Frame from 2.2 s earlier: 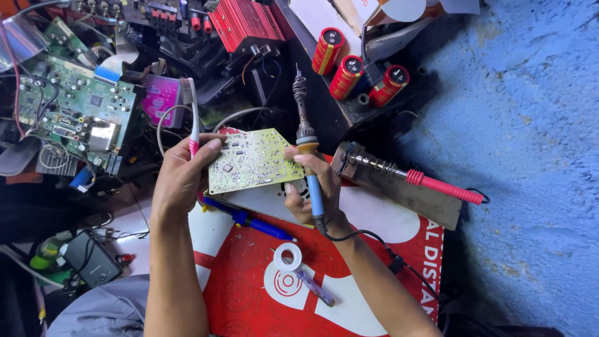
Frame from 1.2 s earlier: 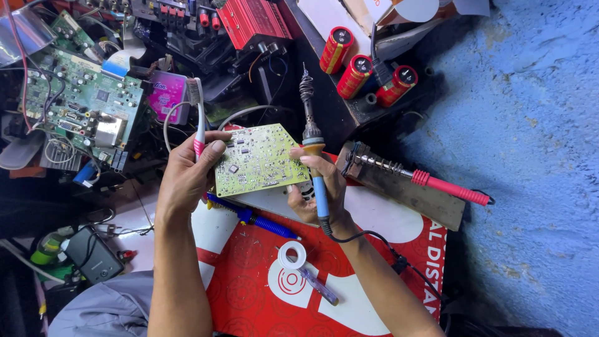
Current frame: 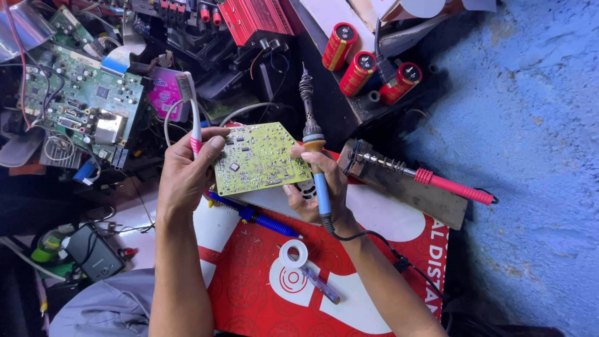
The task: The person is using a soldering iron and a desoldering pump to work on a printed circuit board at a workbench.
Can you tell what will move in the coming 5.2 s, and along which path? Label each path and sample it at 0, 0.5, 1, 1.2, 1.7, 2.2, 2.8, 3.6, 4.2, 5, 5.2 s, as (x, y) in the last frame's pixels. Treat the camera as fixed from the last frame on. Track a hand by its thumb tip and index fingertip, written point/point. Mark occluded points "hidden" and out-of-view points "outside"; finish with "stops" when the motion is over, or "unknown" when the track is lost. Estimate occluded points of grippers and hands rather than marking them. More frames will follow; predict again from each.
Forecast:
yellow-green circuit board: (260, 159) (252, 151) (267, 155) (271, 156) (275, 158) (275, 160) (276, 161) (239, 162) (258, 181) stops
blue-handled soldering iron: (314, 148) (329, 146) (319, 171) (322, 172) (324, 173) (325, 174) (324, 175) (321, 147) (310, 145) stops
pink and white toothbrush: (196, 135) (176, 135) (193, 140) (199, 140) (204, 141) (205, 141) (208, 142) (175, 150) (251, 257) (271, 257) (271, 257)
purple tester screwdriver: (316, 282) (316, 282) (316, 282) (316, 282) (316, 282) (316, 282) (316, 282) (316, 282) (316, 282) (330, 298) (299, 296)
left hand: (221, 138)/(225, 130) (206, 133)/(209, 114) (224, 149)/(220, 125) (230, 149)/(226, 126) (234, 151)/(230, 128) (235, 151)/(230, 127) (235, 151)/(232, 129) (198, 156)/(195, 136) (253, 242)/(249, 219) (324, 299)/(336, 293) (297, 297)/(305, 278)
right hand: (287, 186)/(302, 161) (303, 186)/(319, 155) (306, 182)/(314, 177) (310, 179)/(319, 178) (315, 179)/(321, 180) (315, 180)/(319, 177) (311, 181)/(317, 170) (314, 168)/(308, 152) (283, 173)/(299, 152) stops

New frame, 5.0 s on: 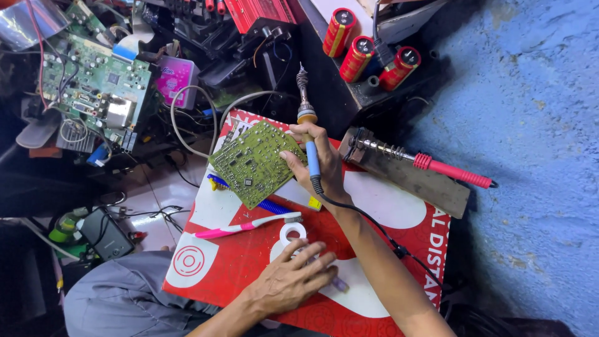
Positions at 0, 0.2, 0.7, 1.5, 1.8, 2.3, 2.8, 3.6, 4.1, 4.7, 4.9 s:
purple tester screwdriver: (327, 274) (293, 264) (197, 196) (244, 222) (243, 218) (240, 215) (241, 214) (224, 202) (243, 213) (240, 193) (234, 186)
left hand: (321, 276)/(333, 271) (292, 266)/(301, 250) (207, 196)/(201, 190) (260, 211)/(243, 216) (262, 207)/(251, 208) (258, 203)/(247, 204) (259, 206)/(247, 204) (248, 188)/(238, 186) (271, 195)/(263, 192) (268, 182)/(263, 179) (264, 178)/(257, 177)

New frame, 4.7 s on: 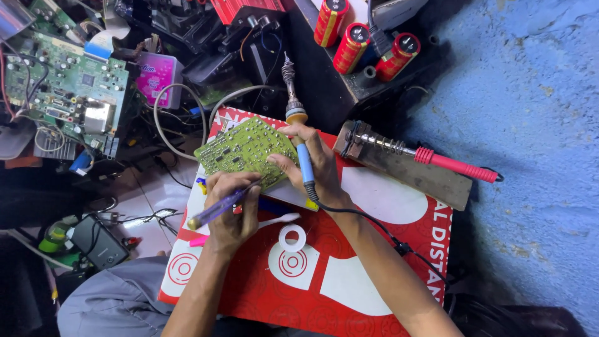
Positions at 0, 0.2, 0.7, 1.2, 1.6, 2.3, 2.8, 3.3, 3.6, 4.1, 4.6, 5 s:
blue-handled soldering iron: (298, 124) (297, 124) (296, 120) (291, 122) (296, 126) (368, 244) (404, 212) (409, 212) (402, 208) (386, 209) stops
purple tester screwdriver: (227, 202) (220, 195) (189, 176) (204, 170) (207, 172) (211, 173) (209, 174) (212, 172) (212, 171) (213, 170) (206, 168) (205, 179)
left hand: (257, 187)/(252, 185) (253, 184)/(245, 183) (229, 166)/(224, 163) (241, 177)/(239, 169) (243, 177)/(243, 168) (245, 181)/(245, 179) (245, 180)/(245, 178) (246, 178)/(246, 178) (247, 179)/(245, 178) (246, 178)/(248, 179) (240, 172)/(240, 166) (238, 163)/(231, 161)
right hand: (269, 155)/(284, 131) (271, 155)/(285, 132) (266, 151)/(286, 127) (263, 151)/(282, 127) (272, 155)/(286, 133) (366, 262)/(370, 250) (379, 228)/(392, 214) (408, 241)/(417, 222) (406, 232)/(402, 208) (391, 233)/(354, 228) (266, 141)/(272, 115) (271, 122)/(276, 107)

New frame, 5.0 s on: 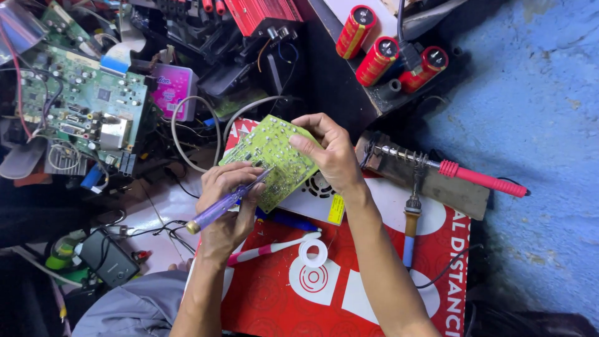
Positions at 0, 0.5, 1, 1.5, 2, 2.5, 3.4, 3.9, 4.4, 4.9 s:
yellow-green circuit board: (269, 162) (263, 158) (271, 169) (264, 173) (263, 172) (260, 171) stops
purple tester screwdriver: (229, 200) (219, 204) (264, 225) (279, 229) (282, 231) (278, 232) (261, 234) (263, 235) (267, 236) (268, 237)
left hand: (263, 182)/(255, 180) (251, 183)/(242, 182) (284, 198)/(277, 195) (297, 202)/(293, 199) (295, 206)/(295, 202) (293, 207)/(290, 203) (285, 204)/(278, 203) stops
right hand: (290, 137)/(294, 121) (296, 137)/(275, 104) (296, 137)/(284, 119) (292, 137)/(282, 127) (291, 133)/(282, 125) (290, 133)/(285, 124) (289, 135)/(284, 129) stops

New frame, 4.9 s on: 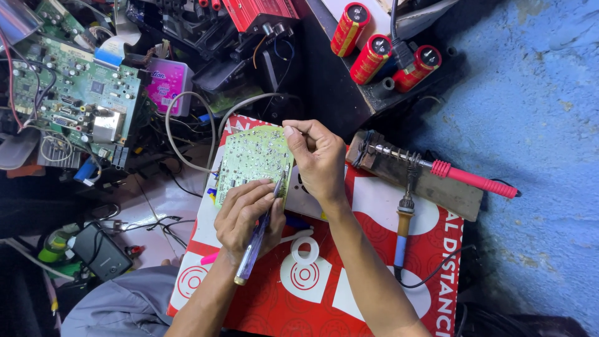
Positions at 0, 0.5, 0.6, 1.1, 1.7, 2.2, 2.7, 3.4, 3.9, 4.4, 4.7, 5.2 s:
yellow-green circuit board: (255, 166) (255, 166) (255, 165) (255, 164) (253, 163) (260, 164) (257, 158) (252, 136) (257, 133) (274, 112) (267, 120) (272, 126)
purple tester screwdriver: (262, 227) (262, 226) (263, 226) (260, 224) (259, 225) (254, 216) (231, 207) (234, 220) (198, 204) (197, 113) (207, 141) (201, 140)
left hand: (282, 197)/(277, 196) (284, 199)/(277, 197) (284, 199)/(277, 197) (281, 196)/(275, 196) (282, 195)/(272, 192) (278, 192)/(258, 181) (257, 184)/(237, 171) (262, 194)/(249, 186) (241, 175)/(233, 169) (237, 108)/(234, 108) (248, 134)/(244, 133) (243, 138)/(239, 139)
right hand: (288, 129)/(282, 123) (288, 130)/(282, 124) (288, 130)/(282, 124) (288, 129)/(282, 123) (288, 128)/(282, 122) (296, 120)/(282, 117) (298, 113)/(284, 104) (297, 121)/(291, 116) (306, 120)/(298, 113) (324, 110)/(316, 101) (323, 96)/(309, 93) (281, 179)/(297, 75)

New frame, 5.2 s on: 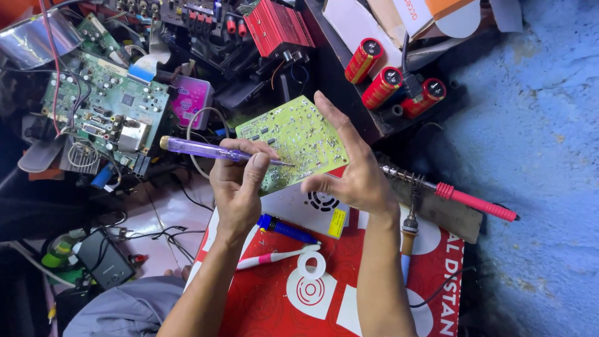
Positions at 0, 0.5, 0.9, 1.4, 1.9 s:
purple tester screwdriver: (225, 154) (238, 160) (240, 159) (236, 154) (235, 150)
left hand: (263, 153)/(258, 154) (283, 162)/(276, 163) (287, 163)/(280, 164) (280, 158)/(276, 159) (275, 155)/(270, 155)

